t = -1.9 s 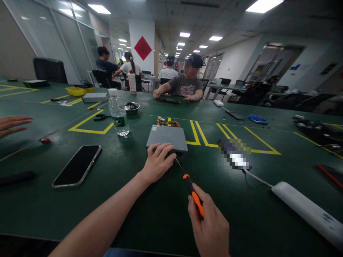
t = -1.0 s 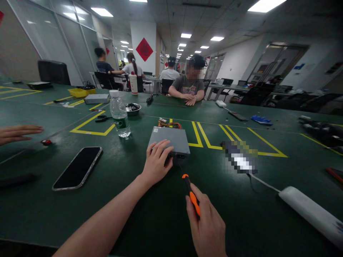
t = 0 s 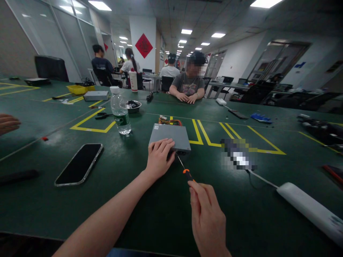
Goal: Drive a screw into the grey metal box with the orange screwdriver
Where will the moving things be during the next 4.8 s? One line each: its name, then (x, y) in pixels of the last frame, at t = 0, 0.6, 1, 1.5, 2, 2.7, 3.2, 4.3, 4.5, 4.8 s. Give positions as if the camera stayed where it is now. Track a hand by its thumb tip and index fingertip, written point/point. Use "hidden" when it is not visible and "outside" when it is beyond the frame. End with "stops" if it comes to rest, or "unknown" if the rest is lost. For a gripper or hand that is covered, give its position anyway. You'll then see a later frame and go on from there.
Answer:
orange and black screwdriver: (190, 180) (189, 181) (192, 182) (201, 184) (196, 183) (199, 183) (201, 180) (197, 182) (201, 180) (197, 181)
right hand: (192, 193)/(188, 184) (189, 191)/(189, 183) (198, 194)/(194, 185) (207, 196)/(203, 186) (196, 197)/(196, 184) (201, 203)/(195, 186) (202, 197)/(199, 183) (198, 198)/(196, 179) (200, 194)/(201, 181) (199, 196)/(198, 179)

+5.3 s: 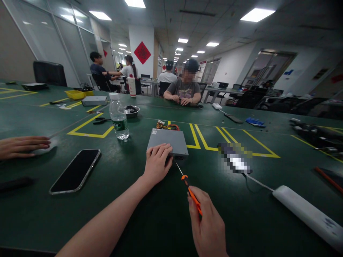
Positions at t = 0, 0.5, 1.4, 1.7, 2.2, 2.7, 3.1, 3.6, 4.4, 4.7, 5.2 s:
orange and black screwdriver: (188, 186) (188, 183) (181, 189) (183, 186) (180, 186) (180, 186) (180, 186) (195, 187) (201, 159) (202, 181) (198, 184)
right hand: (191, 201)/(189, 188) (191, 196)/(188, 185) (181, 222)/(179, 207) (183, 225)/(181, 204) (181, 217)/(180, 206) (181, 216)/(181, 205) (181, 218)/(180, 206) (199, 215)/(197, 206) (206, 185)/(199, 175) (209, 204)/(201, 195) (206, 210)/(196, 200)

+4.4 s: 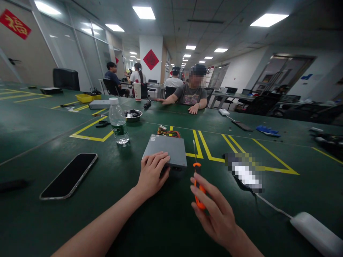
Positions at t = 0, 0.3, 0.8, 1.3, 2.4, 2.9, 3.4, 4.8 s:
orange and black screwdriver: (198, 174) (198, 200) (193, 204) (187, 206) (184, 206) (182, 205) (181, 207) (180, 209)
left hand: (167, 168)/(170, 160) (167, 169)/(170, 159) (167, 168)/(170, 160) (167, 169)/(170, 160) (158, 166)/(163, 169) (165, 168)/(169, 157) stops
right hand: (202, 207)/(194, 195) (206, 232)/(195, 220) (201, 239)/(189, 225) (189, 249)/(187, 230) (182, 251)/(179, 227) (179, 249)/(178, 228) (176, 253)/(179, 227) outside/(178, 228)

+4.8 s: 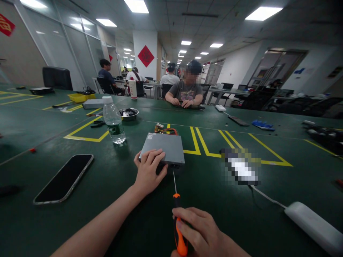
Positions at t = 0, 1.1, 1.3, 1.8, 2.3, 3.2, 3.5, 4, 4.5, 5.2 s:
orange and black screwdriver: (178, 207) (167, 204) (168, 203) (173, 201) (173, 202) (172, 201) (170, 201) (169, 202) (173, 201) (169, 202)
right hand: outside/(177, 226) (160, 256)/(157, 223) outside/(163, 226) (172, 245)/(172, 229) (170, 249)/(172, 228) (170, 249)/(171, 226) (171, 248)/(164, 224) (168, 245)/(167, 225) (178, 226)/(174, 206) (163, 229)/(156, 209)

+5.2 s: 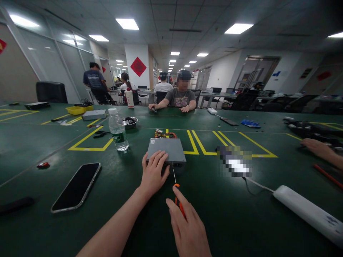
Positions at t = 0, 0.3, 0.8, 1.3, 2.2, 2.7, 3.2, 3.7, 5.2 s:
orange and black screwdriver: (178, 193) (178, 195) (179, 193) (181, 191) (182, 190) (182, 188) (185, 187) (180, 191) (195, 196)
right hand: (176, 213)/(168, 201) (176, 213)/(170, 204) (178, 213)/(172, 203) (181, 209)/(175, 197) (186, 208)/(178, 195) (185, 205)/(181, 194) (185, 202)/(184, 192) (180, 208)/(179, 194) (198, 210)/(195, 200)

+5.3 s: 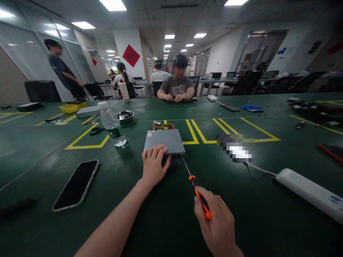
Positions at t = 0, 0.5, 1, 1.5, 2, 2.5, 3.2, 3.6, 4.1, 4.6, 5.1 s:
orange and black screwdriver: (195, 186) (194, 184) (194, 183) (195, 181) (192, 182) (190, 180) (191, 181) (192, 182) (191, 182) (192, 183) (182, 186)
right hand: (198, 200)/(195, 190) (196, 198)/(192, 189) (193, 199)/(189, 191) (197, 198)/(195, 183) (194, 199)/(192, 181) (192, 197)/(189, 182) (191, 198)/(195, 180) (192, 197)/(195, 180) (193, 199)/(191, 184) (191, 200)/(191, 187) (184, 203)/(182, 190)

